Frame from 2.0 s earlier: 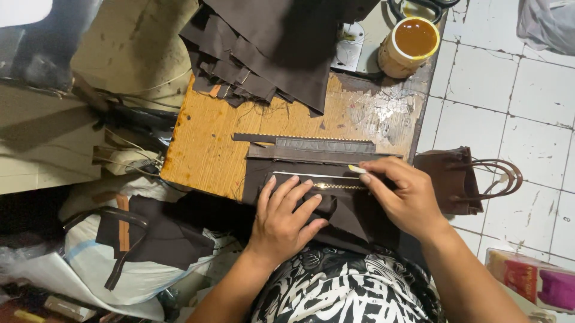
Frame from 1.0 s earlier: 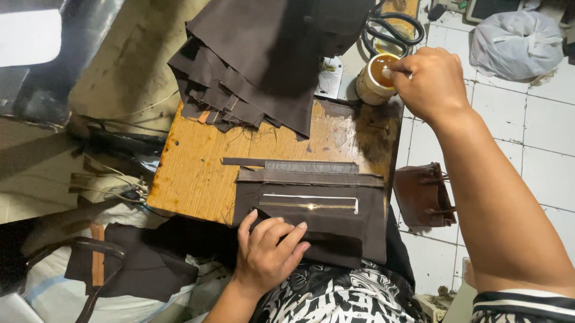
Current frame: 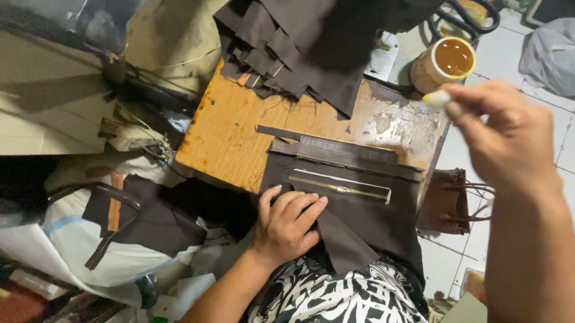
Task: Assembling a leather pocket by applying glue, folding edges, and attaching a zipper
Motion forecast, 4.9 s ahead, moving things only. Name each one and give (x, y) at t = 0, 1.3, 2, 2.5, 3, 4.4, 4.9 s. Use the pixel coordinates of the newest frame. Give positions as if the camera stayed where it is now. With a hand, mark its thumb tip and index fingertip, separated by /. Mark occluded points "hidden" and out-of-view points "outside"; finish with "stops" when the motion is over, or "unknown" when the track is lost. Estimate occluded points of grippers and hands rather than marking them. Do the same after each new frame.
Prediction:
small white plastic glue spatula: (438, 100) (313, 173) (336, 177) (465, 66) (477, 56) (333, 177) (349, 182)
dark brown zippered pocket panel with leather trim: (341, 191) (330, 192) (335, 194) stops
left hand: (315, 223)/(324, 202) (316, 222)/(319, 197) (315, 223)/(324, 192) (315, 227)/(324, 197) (312, 226)/(324, 197) (317, 222)/(327, 192) (317, 225)/(330, 190)
right hand: (448, 105)/(445, 88) (317, 180)/(318, 173) (343, 184)/(345, 180) (467, 67)/(472, 58) (483, 58)/(488, 54) (338, 182)/(341, 179) (355, 188)/(357, 183)

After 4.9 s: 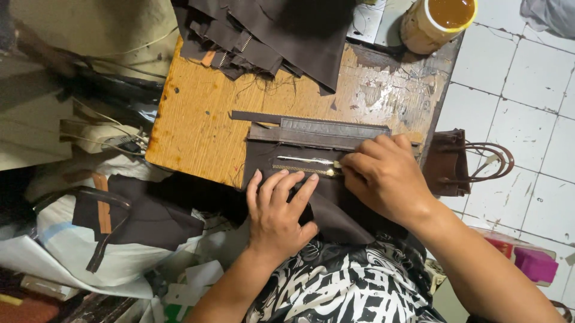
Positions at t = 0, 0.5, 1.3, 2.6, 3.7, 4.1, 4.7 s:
small white plastic glue spatula: (338, 165) (362, 167) (449, 15) (357, 168) (385, 172) (392, 172) (391, 168)
right hand: (345, 171)/(346, 166) (366, 177)/(370, 170) (466, 15)/(452, 13) (361, 174)/(364, 169) (387, 178)/(390, 172) (395, 179)/(397, 174) (396, 173)/(400, 168)

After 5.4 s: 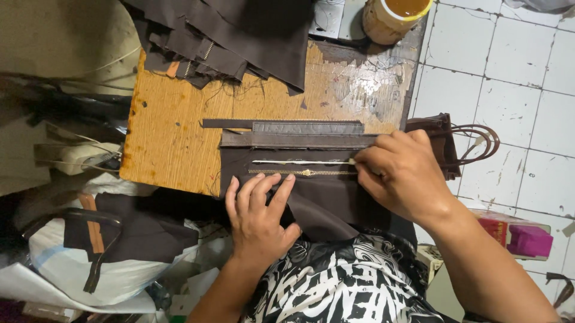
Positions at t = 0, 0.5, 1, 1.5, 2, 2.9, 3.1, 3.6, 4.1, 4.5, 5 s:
small white plastic glue spatula: (352, 161) (384, 136) (364, 77) (394, 52) (368, 82) (365, 89) (376, 96) stops
left hand: (287, 218)/(293, 176) (290, 220)/(291, 181) (292, 202)/(294, 198) (299, 200)/(297, 201) (301, 199)/(301, 197) (301, 199)/(299, 198) (301, 200)/(299, 198) (297, 203)/(295, 203) (287, 219)/(277, 199) (254, 208)/(248, 196) (251, 182)/(247, 172)
right hand: (358, 167)/(360, 164) (390, 146)/(388, 140) (375, 86)/(375, 73) (408, 95)/(400, 57) (377, 83)/(397, 78) (389, 103)/(371, 87) (399, 106)/(382, 81) (368, 149)/(374, 141) (341, 215)/(339, 188) (354, 205)/(363, 177) (365, 186)/(380, 161)

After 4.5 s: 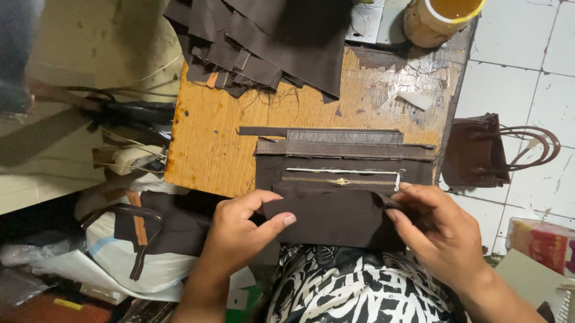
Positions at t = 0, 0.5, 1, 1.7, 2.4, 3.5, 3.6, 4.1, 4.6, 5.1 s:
left hand: (289, 216)/(283, 204) (286, 190)/(281, 179) (287, 186)/(278, 172) (286, 179)/(275, 165) (282, 177)/(272, 165) (283, 177)/(275, 167) (281, 176)/(273, 163) (354, 229)/(343, 183) (341, 229)/(319, 175) (344, 229)/(324, 173)
right hand: (393, 218)/(404, 189) (404, 197)/(422, 172) (400, 182)/(426, 159) (400, 177)/(422, 158) (398, 176)/(421, 155) (344, 236)/(353, 184) (343, 234)/(352, 183) (345, 244)/(355, 184) (344, 241)/(355, 185) (341, 234)/(353, 176)

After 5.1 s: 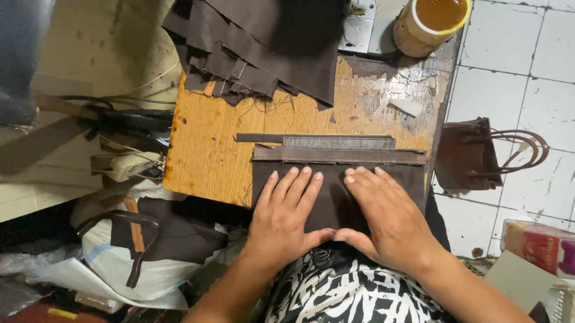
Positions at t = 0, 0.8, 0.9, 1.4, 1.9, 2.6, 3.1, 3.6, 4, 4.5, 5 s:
dark brown zippered pocket panel with leather trim: (336, 190) (338, 190) (336, 190) (335, 194) (339, 197) (342, 186) (339, 182) (337, 181) (335, 180) (334, 175) (336, 175)
left hand: (339, 231)/(319, 177) (320, 235)/(308, 179) (311, 236)/(299, 180) (274, 228)/(247, 179) (291, 232)/(287, 217) (269, 214)/(281, 221) (275, 228)/(276, 222) (226, 224)/(234, 209) (371, 249)/(351, 174) (366, 244)/(354, 179) (379, 237)/(362, 160)
right hand: (336, 237)/(347, 180) (354, 248)/(374, 177) (357, 254)/(374, 177) (360, 260)/(373, 181) (422, 179)/(422, 155) (401, 117)/(402, 99) (408, 117)/(424, 93) (429, 146)/(440, 128) (385, 168)/(386, 143) (404, 130)/(390, 101) (400, 157)/(396, 130)

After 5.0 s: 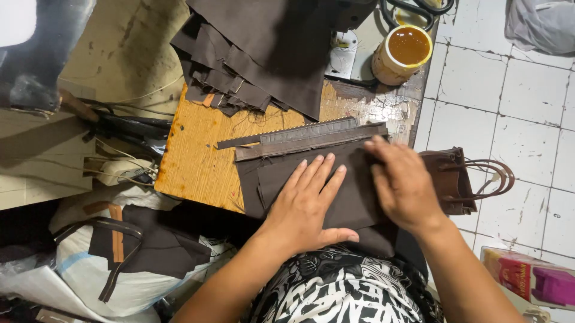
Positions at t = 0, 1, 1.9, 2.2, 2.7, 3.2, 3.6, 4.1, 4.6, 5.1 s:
left hand: (357, 239)/(343, 169) (312, 233)/(290, 172) (344, 238)/(327, 169) (346, 240)/(326, 171) (315, 240)/(287, 168) (302, 241)/(272, 175) (293, 240)/(262, 182) (296, 230)/(261, 175) (318, 225)/(297, 169) (300, 158)/(294, 143)
right hand: (377, 168)/(373, 143) (340, 188)/(341, 152) (341, 189)/(337, 158) (327, 192)/(326, 156) (332, 193)/(335, 152) (330, 195)/(335, 152) (330, 197)/(335, 156) (329, 198)/(334, 155) (346, 192)/(355, 153) (383, 244)/(404, 232)

